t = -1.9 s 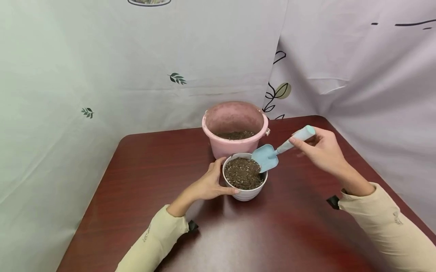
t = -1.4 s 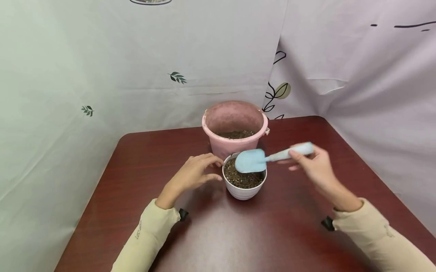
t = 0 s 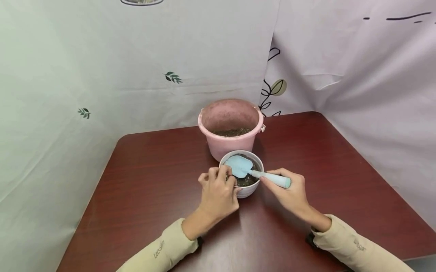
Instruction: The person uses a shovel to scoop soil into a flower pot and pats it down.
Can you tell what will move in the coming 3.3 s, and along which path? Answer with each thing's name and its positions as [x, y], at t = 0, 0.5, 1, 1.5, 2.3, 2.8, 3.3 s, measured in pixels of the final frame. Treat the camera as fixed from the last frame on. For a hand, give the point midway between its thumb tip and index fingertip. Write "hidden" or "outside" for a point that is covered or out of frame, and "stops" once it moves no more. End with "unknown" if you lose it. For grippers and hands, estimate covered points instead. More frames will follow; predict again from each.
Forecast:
light blue garden shovel: [255, 174] [256, 173] [259, 171] [257, 171] [259, 165] [266, 136] hidden
left hand: [232, 187] [222, 177] [234, 185] [226, 184] [232, 172] [229, 170] unknown
right hand: [262, 178] [263, 177] [265, 175] [263, 175] [266, 164] [265, 118] unknown

